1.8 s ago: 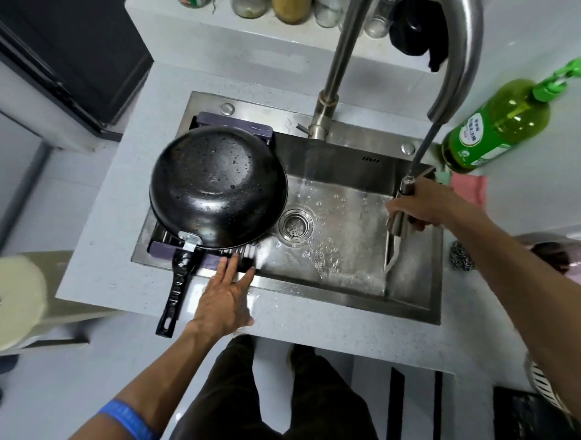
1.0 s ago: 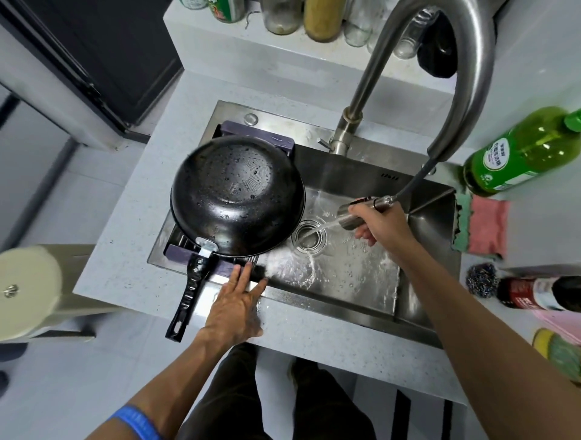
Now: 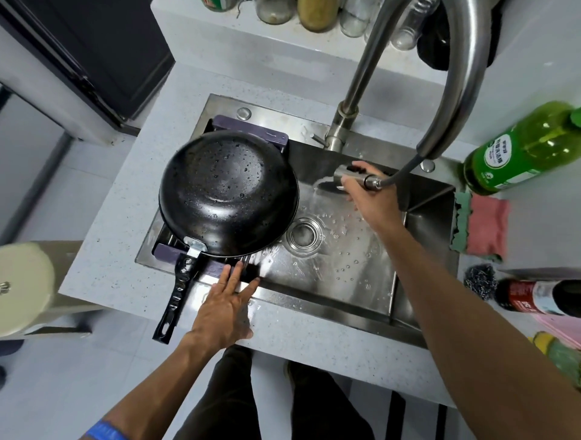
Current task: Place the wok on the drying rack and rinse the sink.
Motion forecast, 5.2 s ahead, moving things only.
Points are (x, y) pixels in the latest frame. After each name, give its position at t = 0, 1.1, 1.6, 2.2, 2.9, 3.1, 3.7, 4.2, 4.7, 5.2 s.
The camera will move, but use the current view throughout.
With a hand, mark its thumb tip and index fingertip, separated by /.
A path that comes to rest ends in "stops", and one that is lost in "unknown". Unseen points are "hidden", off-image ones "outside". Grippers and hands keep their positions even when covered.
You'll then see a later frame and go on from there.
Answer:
steel pull-out faucet spray head: (354, 179) (401, 240) (359, 217) (355, 207) (375, 175) (417, 181) (416, 237) (333, 223) (357, 222) (361, 209)
left hand: (255, 327)/(256, 271) (253, 305)/(261, 271) (253, 328)/(258, 271) (255, 324)/(257, 271) (253, 318)/(258, 271) (252, 313)/(260, 271) (259, 323)/(262, 268) (255, 327)/(257, 272) stops
right hand: (343, 182)/(349, 166) (381, 229)/(390, 244) (347, 209)/(346, 220) (344, 205)/(343, 211) (366, 178)/(370, 164) (405, 187)/(409, 189) (398, 235)/(405, 246) (324, 223)/(325, 231) (342, 223)/(342, 224) (348, 206)/(352, 222)

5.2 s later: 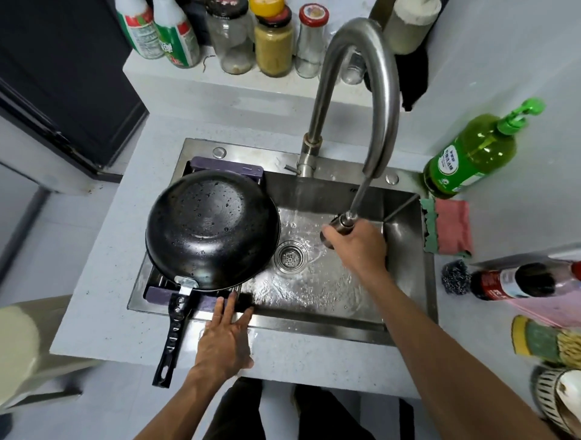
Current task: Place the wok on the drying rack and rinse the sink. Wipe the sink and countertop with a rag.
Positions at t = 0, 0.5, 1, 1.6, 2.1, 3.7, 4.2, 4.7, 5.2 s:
steel pull-out faucet spray head: (337, 228) (324, 200) stops
steel wool scrubber: (456, 278) (456, 278) (390, 268) (308, 255) (339, 232) (462, 295) stops
left hand: (257, 356)/(253, 299) (251, 333)/(255, 300) (317, 297)/(312, 272) (303, 233)/(319, 232) (309, 236)/(321, 237) (303, 238)/(313, 234) (301, 244)/(315, 240) (316, 236)/(315, 236) (324, 252)/(345, 262)
right hand: (325, 226)/(331, 241) (312, 181)/(332, 204) (425, 279)/(447, 260) (304, 243)/(305, 233) (343, 258)/(335, 239) (303, 228)/(297, 234) (307, 235)/(306, 234) (314, 251)/(311, 253) (356, 243)/(359, 248)

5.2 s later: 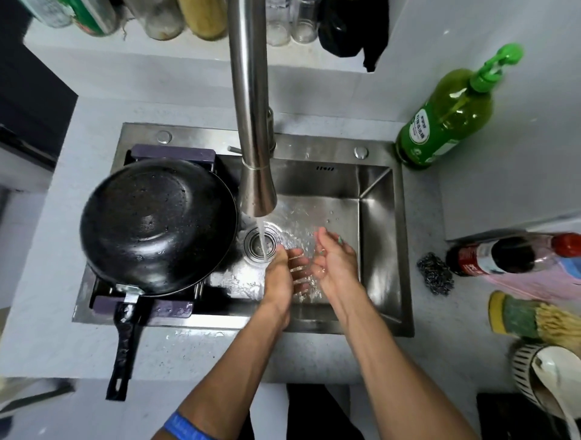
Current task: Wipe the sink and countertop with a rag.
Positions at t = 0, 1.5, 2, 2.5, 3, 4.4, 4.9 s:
pink and green rag: hidden (388, 348) (437, 341) (371, 324) (165, 338) (57, 335) (69, 245)
left hand: (280, 244)/(305, 253) (353, 335)/(373, 304) (240, 357)/(256, 345) (132, 372)/(113, 366) (115, 391)/(98, 378) outside outside
right hand: (315, 230)/(318, 236) (411, 373)/(439, 357) (412, 364)/(439, 342) (341, 347)/(356, 322) (146, 370)/(161, 334) (22, 372)/(32, 346) (38, 259)/(43, 224)

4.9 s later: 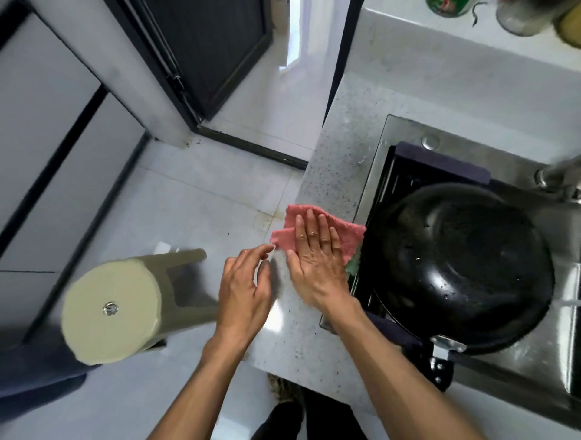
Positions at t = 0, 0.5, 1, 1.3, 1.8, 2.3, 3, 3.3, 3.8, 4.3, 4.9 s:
pink and green rag: (318, 235) (354, 119) (371, 103) (456, 127) (528, 149) outside outside outside outside outside outside
left hand: (269, 258)/(276, 240) (330, 183)/(342, 173) (400, 177)/(418, 159) (398, 176)/(409, 156) (400, 178)/(415, 154) (549, 295)/(569, 275) outside outside outside outside outside
right hand: (292, 242)/(307, 207) (338, 130)/(356, 105) (376, 106)/(384, 90) (440, 135)/(458, 120) (520, 164)/(519, 155) outside outside unknown

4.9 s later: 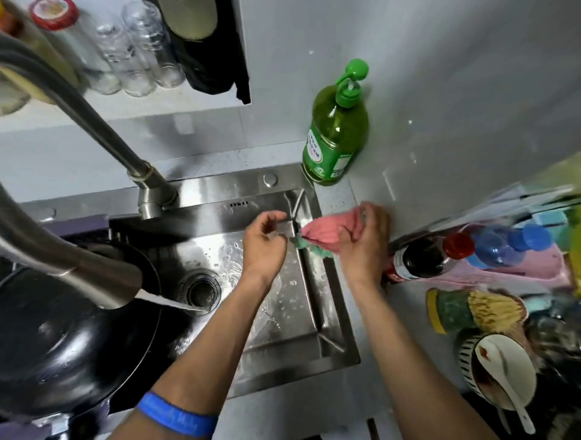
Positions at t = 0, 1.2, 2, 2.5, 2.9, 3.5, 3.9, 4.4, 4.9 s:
pink and green rag: (330, 231) (343, 210) (301, 164) (257, 171) (215, 171) (200, 168) (256, 172) (332, 190) (322, 253)
green dish soap pump bottle: (335, 133) (303, 178) (263, 233) (256, 253) (251, 261) (252, 263) (255, 253) (275, 183) (341, 128)
left hand: (284, 243)/(291, 221) (316, 171)/(299, 136) (269, 225)/(256, 202) (255, 244)/(241, 227) (248, 250)/(235, 235) (247, 255)/(236, 242) (254, 245)/(242, 229) (284, 180)/(267, 140) (356, 112)/(342, 87)
right hand: (343, 232)/(356, 210) (334, 233)/(334, 210) (291, 183)/(279, 156) (257, 179)/(247, 161) (213, 182)/(192, 173) (197, 192)/(181, 176) (254, 182)/(249, 163) (324, 211)/(333, 188) (330, 256)/(320, 244)

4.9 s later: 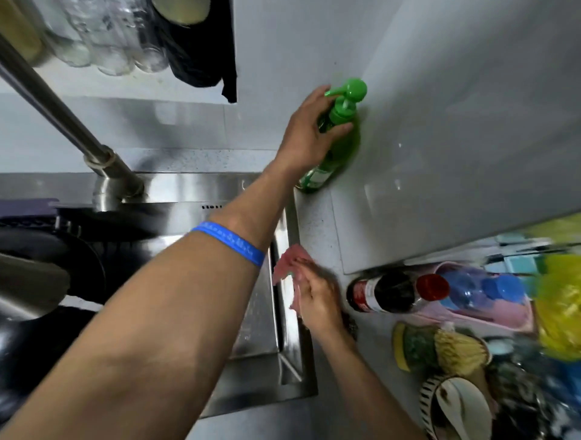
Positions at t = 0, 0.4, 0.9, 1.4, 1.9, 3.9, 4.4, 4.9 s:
pink and green rag: (293, 272) (264, 292) (104, 313) (95, 311) (84, 338) hidden hidden (85, 326)
green dish soap pump bottle: (330, 145) (316, 149) stops
black wok: (36, 331) (36, 331) (36, 331) (36, 331) (11, 313) outside stops
left hand: (346, 131)/(335, 103) (261, 212)/(256, 196) (76, 304)/(109, 297) (67, 316)/(82, 303) outside unknown
right hand: (302, 277)/(293, 262) (268, 266)/(260, 257) (102, 302)/(108, 293) (109, 280)/(83, 285) (85, 305)/(105, 312) unknown

